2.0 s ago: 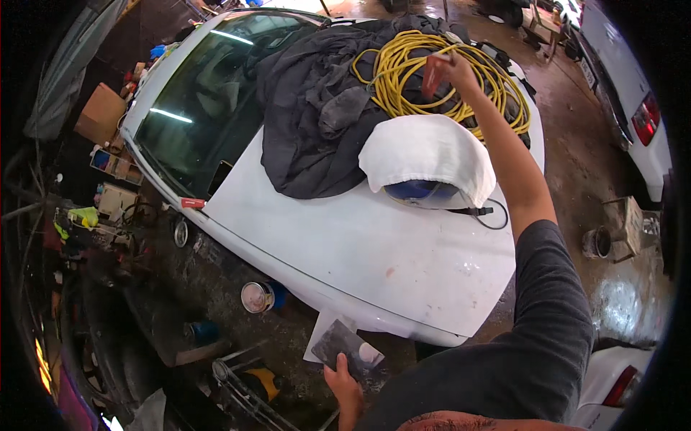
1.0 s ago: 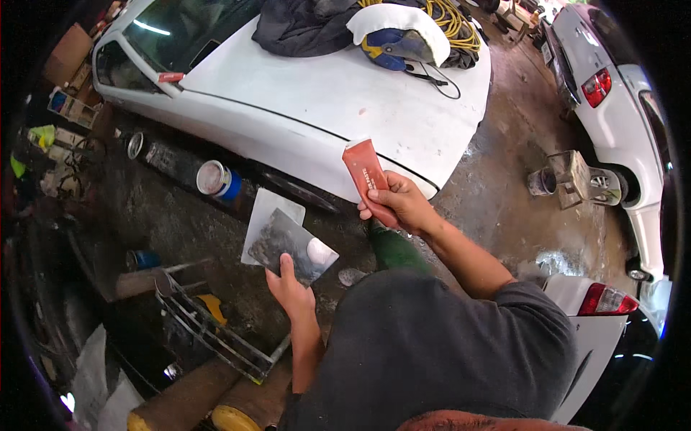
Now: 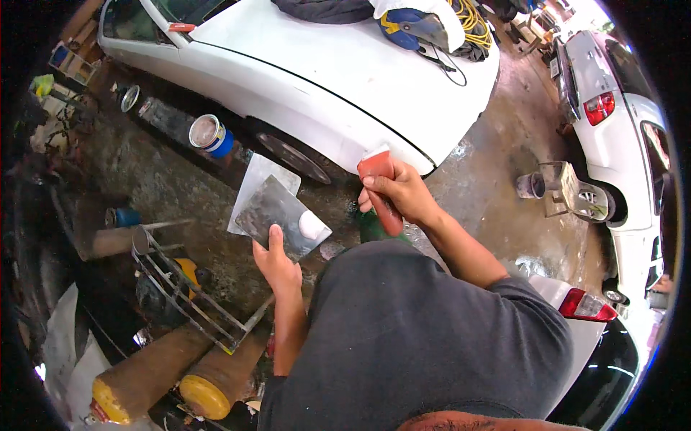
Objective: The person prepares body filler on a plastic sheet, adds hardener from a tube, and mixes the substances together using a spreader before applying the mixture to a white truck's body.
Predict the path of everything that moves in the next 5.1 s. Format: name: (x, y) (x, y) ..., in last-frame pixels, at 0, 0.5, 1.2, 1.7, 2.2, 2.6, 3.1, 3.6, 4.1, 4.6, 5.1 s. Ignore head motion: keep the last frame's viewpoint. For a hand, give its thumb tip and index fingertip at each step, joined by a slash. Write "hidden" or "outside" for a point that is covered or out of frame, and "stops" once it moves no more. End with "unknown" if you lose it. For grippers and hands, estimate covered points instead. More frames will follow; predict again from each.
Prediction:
red hardener tube: (380, 191) (356, 197) (342, 205) (328, 206) (332, 215) (334, 217) (328, 230) (402, 219) (412, 165) outside outside
metal mixing sheet with filler: (282, 220) (288, 216) (302, 208) (307, 212) (315, 216) (316, 218) (323, 219) (317, 205) (316, 174) (316, 135) (322, 133)
plain metal spreader: (258, 185) (265, 183) (275, 180) (280, 178) (285, 181) (286, 183) (304, 178) (303, 170) (309, 142) (306, 108) (307, 111)
left hand: (273, 226)/(264, 214) (279, 221)/(277, 211) (297, 210)/(298, 203) (303, 214)/(303, 204) (310, 217)/(309, 209) (312, 220)/(311, 210) (314, 218)/(317, 208) (310, 207)/(306, 193) (308, 172)/(302, 163) (309, 132)/(298, 130) (315, 127)/(305, 133)
right hand: (368, 179)/(365, 175) (356, 168)/(346, 178) (344, 208)/(343, 205) (343, 207)/(342, 205) (345, 214)/(350, 213) (348, 216)/(360, 213) (351, 218)/(361, 213) (416, 180)/(395, 195) (412, 184)/(389, 168) (472, 15)/(467, 11) outside

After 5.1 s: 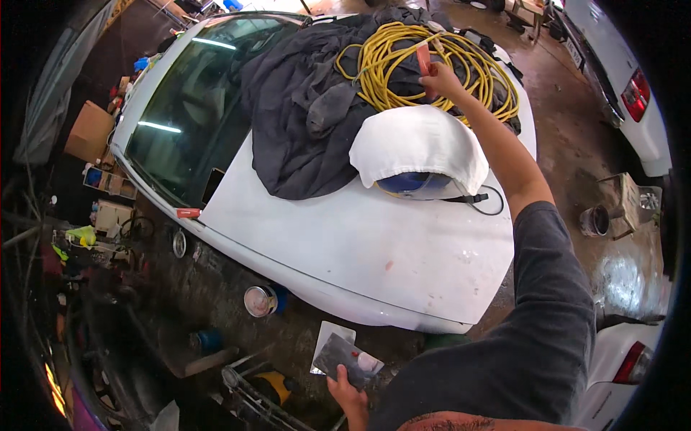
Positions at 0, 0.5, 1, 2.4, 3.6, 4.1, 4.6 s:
red hardener tube: (425, 67) (425, 69) (426, 83) stops
metal mixing sheet with filler: (348, 361) (353, 354) (352, 354) (493, 428) (550, 430) (562, 426) outside
plain metal spreader: (330, 338) (337, 330) (328, 334) outside outside outside outside
left hand: (338, 365)/(334, 359) (346, 359)/(341, 352) (344, 357)/(338, 344) outside/(495, 422) outside/(554, 421) (559, 430)/(569, 415) outside/(562, 418)
right hand: (422, 76)/(426, 69) (409, 83)/(421, 82) (468, 109)/(472, 101) outside outside outside outside

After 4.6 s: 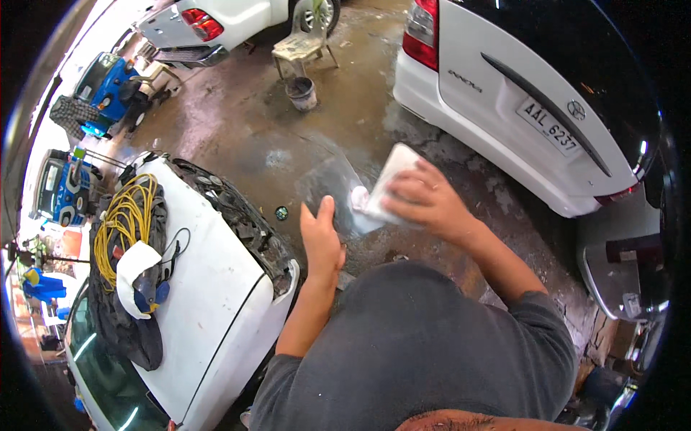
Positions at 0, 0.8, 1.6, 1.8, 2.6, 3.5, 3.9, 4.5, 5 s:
metal mixing sheet with filler: (339, 198) (323, 180) (345, 197) (335, 183) (327, 199) (332, 197) (349, 210) (372, 195) (397, 200)
plain metal spreader: (398, 186) (391, 202) (404, 182) (386, 202) (390, 200) (385, 225) (410, 191) (441, 205) (450, 163)
left hand: (328, 200)/(320, 186) (316, 188)/(304, 175) (335, 195)/(326, 178) (337, 191)/(327, 174) (324, 204)/(313, 186) (320, 196)/(310, 182) (332, 207)/(338, 196) (356, 194)/(353, 183) (386, 195)/(375, 182)
right hand: (412, 207)/(390, 197) (400, 229)/(378, 225) (411, 206)/(392, 202) (397, 223)/(381, 220) (403, 220)/(383, 214) (396, 248)/(371, 242) (414, 209)/(402, 185) (440, 223)/(439, 201) (453, 183)/(435, 172)

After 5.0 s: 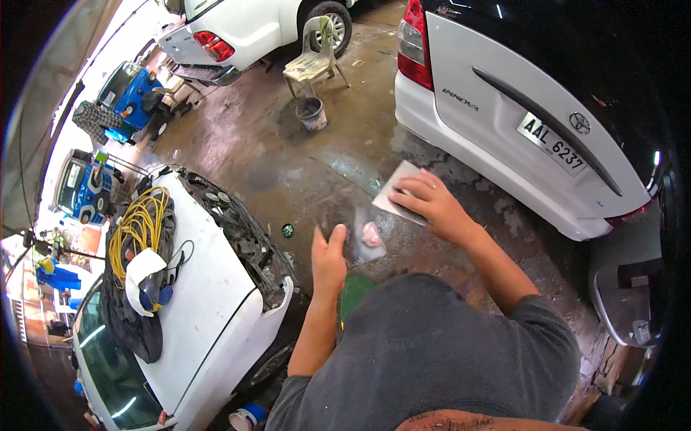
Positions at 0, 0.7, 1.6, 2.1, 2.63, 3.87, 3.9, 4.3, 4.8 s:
metal mixing sheet with filler: (349, 231) (303, 162) (255, 147) (256, 152) (250, 154) (248, 156) (252, 158) (230, 155) (228, 141)
plain metal spreader: (406, 193) (335, 171) (285, 151) (284, 132) (279, 130) (277, 130) (277, 126) (273, 153) (254, 112)
left hand: (334, 226)/(330, 213) (299, 163)/(296, 155) (253, 151)/(252, 148) (247, 154)/(247, 149) (248, 154)/(246, 151) (243, 156)/(242, 154) (246, 157)/(245, 155) (228, 158)/(225, 157) (222, 143)/(219, 143)
right hand: (411, 213)/(388, 203) (349, 187)/(325, 184) (296, 160)/(281, 161) (299, 142)/(279, 140) (290, 139)/(274, 142) (286, 139)/(270, 140) (286, 139)/(270, 140) (282, 162)/(268, 165) (263, 118)/(249, 120)

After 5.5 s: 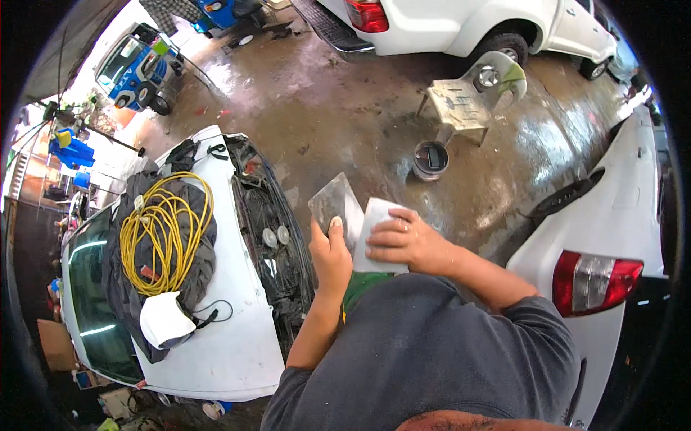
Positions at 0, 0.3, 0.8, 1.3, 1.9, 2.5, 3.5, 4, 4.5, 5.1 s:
metal mixing sheet with filler: (337, 211) (309, 164) (253, 117) (241, 89) (232, 56) (221, 39) (233, 21) outside outside outside
plain metal spreader: (383, 236) (351, 177) (285, 101) (260, 79) (247, 41) (240, 24) (256, 16) (285, 6) (297, 9) outside
left hand: (336, 219)/(327, 208) (303, 168)/(298, 162) (249, 118)/(247, 114) (238, 89)/(239, 91) (229, 56)/(229, 59) (219, 39)/(218, 41) (229, 20)/(231, 21) outside outside outside
right hand: (396, 255)/(374, 252) (365, 195)/(337, 187) (298, 112)/(275, 109) (266, 85)/(255, 86) (253, 45)/(239, 44) (245, 26)/(235, 27) (258, 23)/(247, 17) (287, 11)/(286, 5) (295, 14)/(298, 8) outside

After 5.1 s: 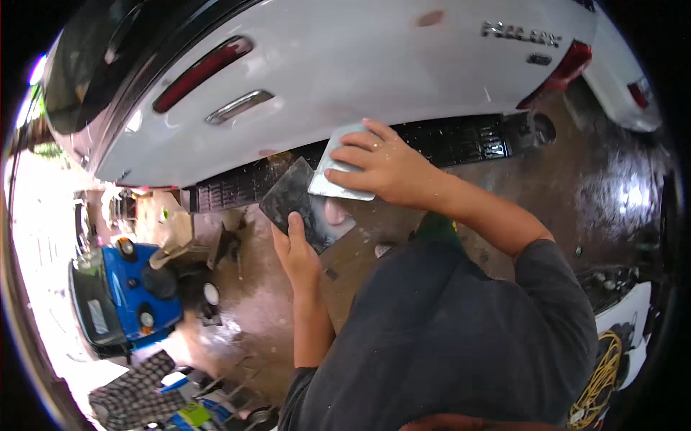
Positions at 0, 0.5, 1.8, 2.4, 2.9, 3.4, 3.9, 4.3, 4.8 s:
metal mixing sheet with filler: (306, 206) (269, 222) (275, 229) (294, 230) (302, 233) (280, 217) (308, 210) (294, 225) (288, 233)
plain metal spreader: (345, 164) (340, 244) (319, 235) (337, 223) (329, 187) (367, 221) (345, 247) (354, 228) (374, 209)
left hand: (290, 213)/(282, 195) (259, 231)/(257, 218) (273, 237)/(272, 222) (277, 233)/(280, 219) (289, 234)/(295, 219) (273, 221)/(271, 210) (293, 215)/(296, 200) (283, 232)/(281, 217) (271, 238)/(272, 220)
right hand: (364, 183)/(337, 177) (355, 257)/(334, 258) (331, 255)/(313, 254) (354, 241)/(323, 240) (337, 205)/(324, 175) (374, 238)/(368, 210) (357, 250)/(333, 250) (361, 245)/(337, 234) (373, 205)/(378, 183)

